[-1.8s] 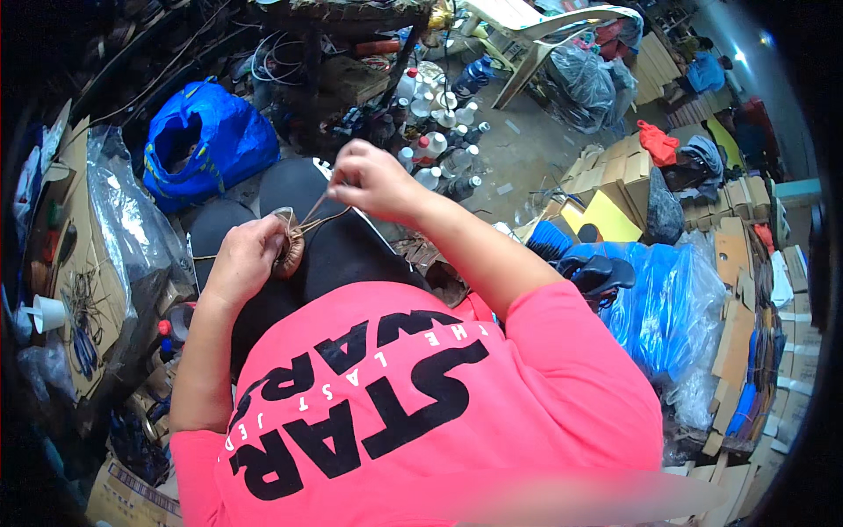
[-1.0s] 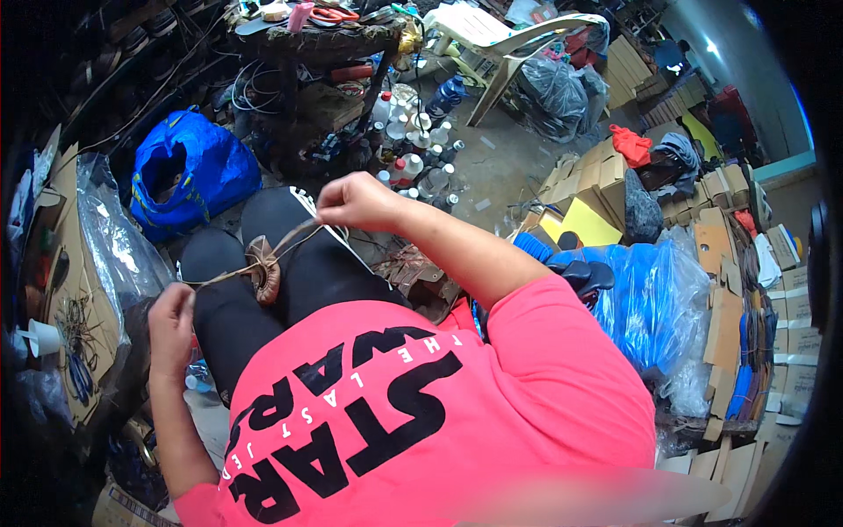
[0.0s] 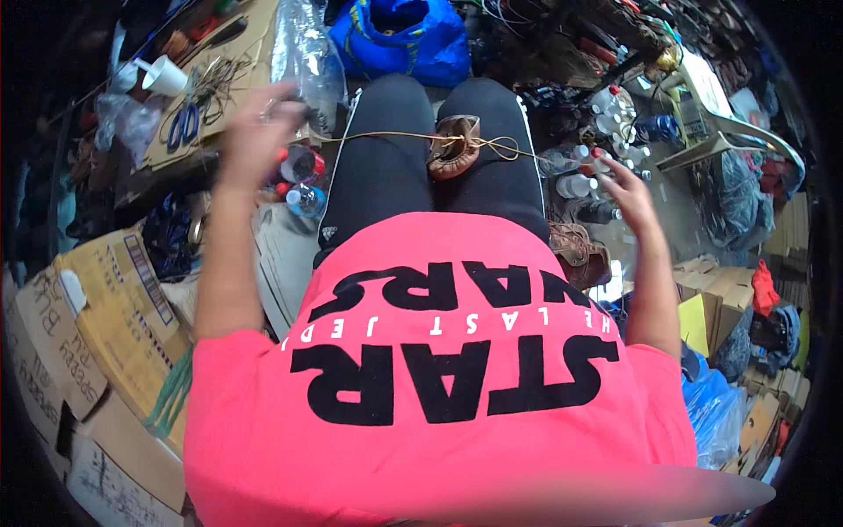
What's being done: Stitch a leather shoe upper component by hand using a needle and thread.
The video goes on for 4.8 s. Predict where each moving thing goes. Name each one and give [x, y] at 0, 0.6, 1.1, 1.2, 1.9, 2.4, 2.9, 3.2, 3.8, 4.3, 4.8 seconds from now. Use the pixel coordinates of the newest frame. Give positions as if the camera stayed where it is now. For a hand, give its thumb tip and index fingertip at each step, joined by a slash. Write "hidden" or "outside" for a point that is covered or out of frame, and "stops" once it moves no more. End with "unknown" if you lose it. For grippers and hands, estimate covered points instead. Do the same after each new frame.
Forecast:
tan thread with needles: [454, 138] [424, 129] [448, 131] [484, 135] [480, 138] [482, 143] [475, 136] [476, 134] [477, 138] stops
left hand: [277, 115]/[277, 89] [303, 127]/[300, 139] [372, 117]/[375, 91] [437, 126]/[446, 101] [466, 137]/[473, 133] [463, 148]/[478, 142] [458, 139]/[472, 132] [459, 141]/[467, 135] [471, 140]/[472, 140] stops
right hand: [606, 187]/[604, 169] [541, 141]/[553, 151] [553, 141]/[546, 134] [524, 132]/[519, 123] [495, 142]/[489, 135] [510, 144]/[488, 144] [493, 144]/[488, 135] [497, 135]/[489, 133] [502, 146]/[483, 137] [510, 145]/[493, 138] [502, 154]/[487, 141]

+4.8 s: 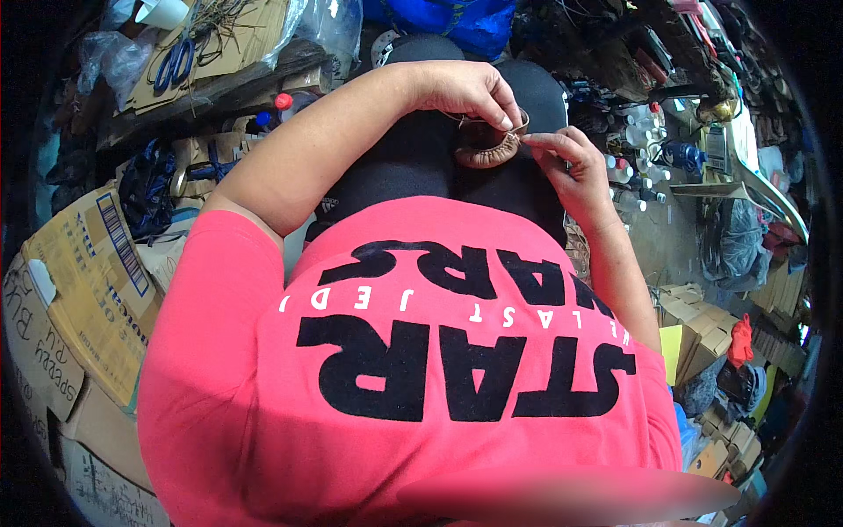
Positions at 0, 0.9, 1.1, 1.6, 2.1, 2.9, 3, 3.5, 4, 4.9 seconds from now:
brown leather shoe upper: [489, 144] [491, 133] [491, 133] [491, 133] [491, 133] [521, 133] [519, 123] [506, 127] [498, 126] [497, 129]
tan thread with needles: [518, 136] [489, 127] [475, 117] [488, 114] [478, 113] [524, 132] [415, 87] [536, 143] [518, 121] [544, 140]
left hand: [509, 133]/[516, 131] [429, 135]/[438, 118] [387, 83]/[392, 73] [371, 4]/[364, 44] [340, 72]/[346, 49] [499, 175]/[498, 152] [500, 155]/[499, 137] [489, 134]/[488, 122] [440, 12]/[474, 44] [502, 103]/[512, 89]
right hand: [539, 157]/[528, 140] [538, 146]/[534, 136] [535, 154]/[546, 144] [626, 123]/[616, 159] [622, 139]/[621, 115] [535, 128]/[546, 136] [529, 124]/[540, 130] [584, 141]/[588, 161] [615, 103]/[588, 102] [600, 167]/[597, 147]

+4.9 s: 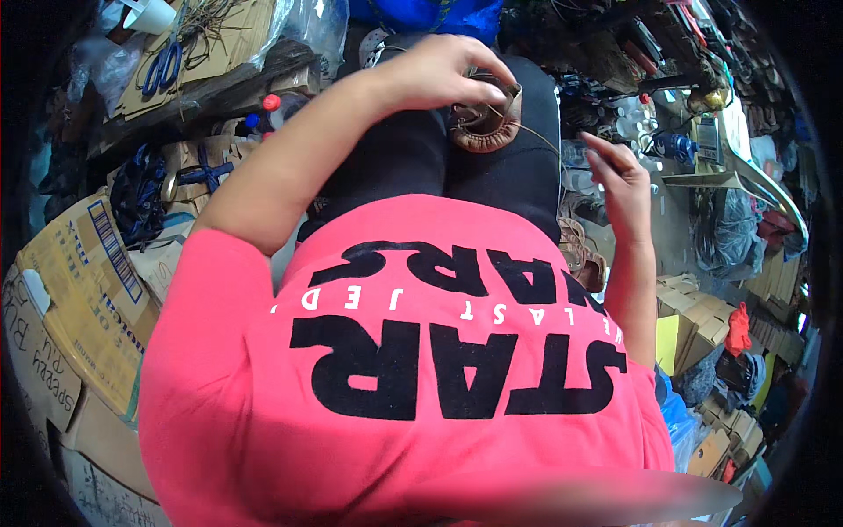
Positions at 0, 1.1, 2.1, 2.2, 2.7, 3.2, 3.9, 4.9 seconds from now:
tan thread with needles: [533, 133] [523, 122] [523, 125] [518, 123] [495, 122] [499, 122] [510, 128] [508, 129]
left hand: [490, 96]/[500, 83] [503, 110]/[522, 112] [511, 122]/[523, 119] [509, 121]/[519, 117] [461, 115]/[483, 108] [476, 119]/[494, 115] [479, 117]/[496, 116] [489, 122]/[488, 114]
right hand: [591, 158]/[587, 139] [539, 141]/[535, 128] [538, 138]/[528, 124] [530, 137]/[525, 123] [533, 159]/[521, 135] [540, 150]/[524, 129] [542, 146]/[521, 126] [521, 134]/[527, 131]

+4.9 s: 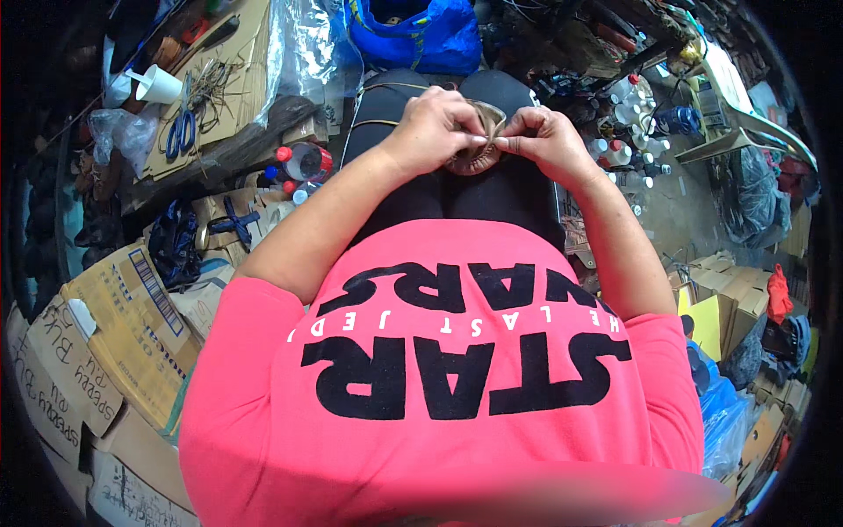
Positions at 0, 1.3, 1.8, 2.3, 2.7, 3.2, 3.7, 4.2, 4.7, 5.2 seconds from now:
tan thread with needles: [491, 140] [471, 139] [369, 88] [460, 129] [470, 132] [506, 131] [496, 135] [492, 141] [484, 140] [461, 136]
left hand: [472, 137]/[470, 130] [395, 139]/[402, 138] [437, 163]/[446, 182] [140, 115]/[132, 110] [412, 132]/[403, 134] [457, 126]/[471, 103] [486, 133]/[482, 132] [482, 142]/[497, 137] [482, 137]/[494, 129] [406, 134]/[411, 116]
right hand: [504, 142]/[510, 138] [552, 144]/[548, 142] [532, 102]/[514, 123] [698, 224]/[702, 209] [530, 143]/[532, 144] [541, 129]/[531, 119] [513, 139]/[506, 131] [517, 150]/[506, 143] [505, 147]/[499, 139] [510, 148]/[516, 137]

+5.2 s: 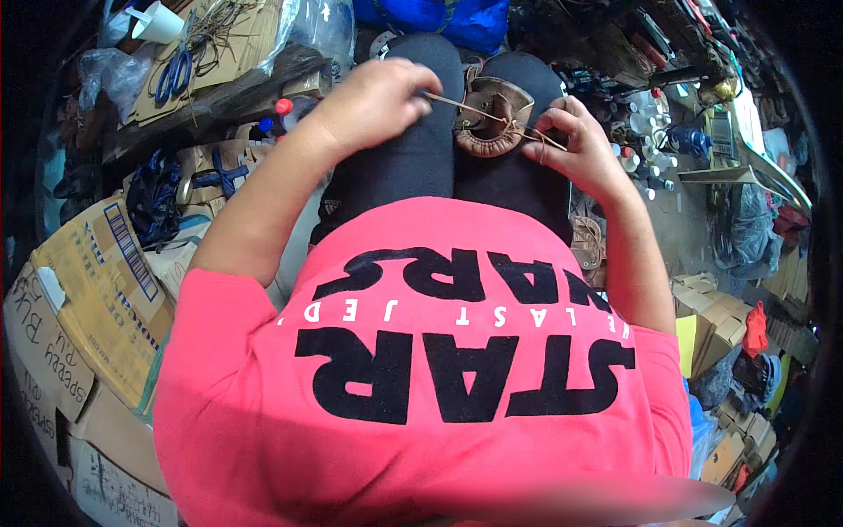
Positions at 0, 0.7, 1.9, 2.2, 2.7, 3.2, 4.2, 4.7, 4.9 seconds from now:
brown leather shoe upper: [491, 120] [491, 120] [507, 120] [509, 120] [494, 131] [493, 131] [497, 133] [495, 130] [497, 123]
tan thread with needles: [487, 116] [505, 107] [418, 93] [525, 140] [553, 145] [531, 139] [533, 132] [520, 123] [500, 119]
left hand: [429, 103]/[437, 85] [402, 25]/[419, 42] [507, 170]/[502, 141] [503, 172]/[497, 145] [521, 114]/[524, 105] [515, 115]/[526, 116] [522, 123]/[533, 122] [503, 115]/[512, 106] [434, 91]/[439, 79]
right hand: [535, 138]/[543, 128] [616, 134]/[603, 145] [536, 116]/[548, 122] [533, 148]/[542, 156] [581, 167]/[591, 190] [556, 159]/[545, 140] [553, 148]/[540, 136] [538, 139]/[535, 126] [546, 148]/[538, 132]

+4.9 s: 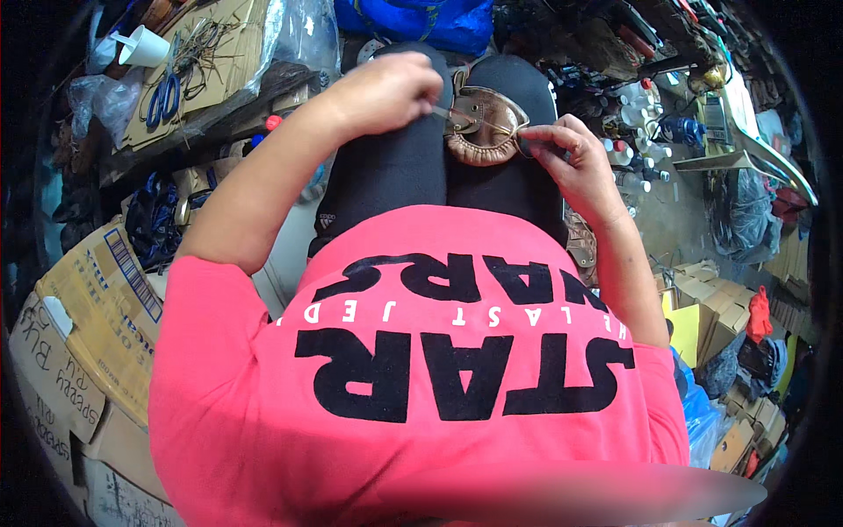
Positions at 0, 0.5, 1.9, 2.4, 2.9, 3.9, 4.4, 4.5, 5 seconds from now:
tan thread with needles: [487, 125] [488, 124] [511, 131] [512, 131] [526, 143] [485, 119] [486, 123] [482, 115] [475, 112]
left hand: [420, 101]/[424, 88] [449, 120]/[463, 115] [477, 131]/[499, 124] [497, 130]/[498, 126] [490, 126]/[492, 120] [295, 70]/[296, 70] [309, 81]/[301, 79] [206, 58]/[202, 52] [255, 45]/[259, 12]
right hand: [535, 151]/[526, 135] [538, 168]/[518, 145] [534, 158]/[517, 137] [516, 140]/[519, 139] [552, 171]/[555, 166] [611, 167]/[609, 169] [598, 168]/[585, 164] [612, 191]/[606, 178] [629, 223]/[625, 206]

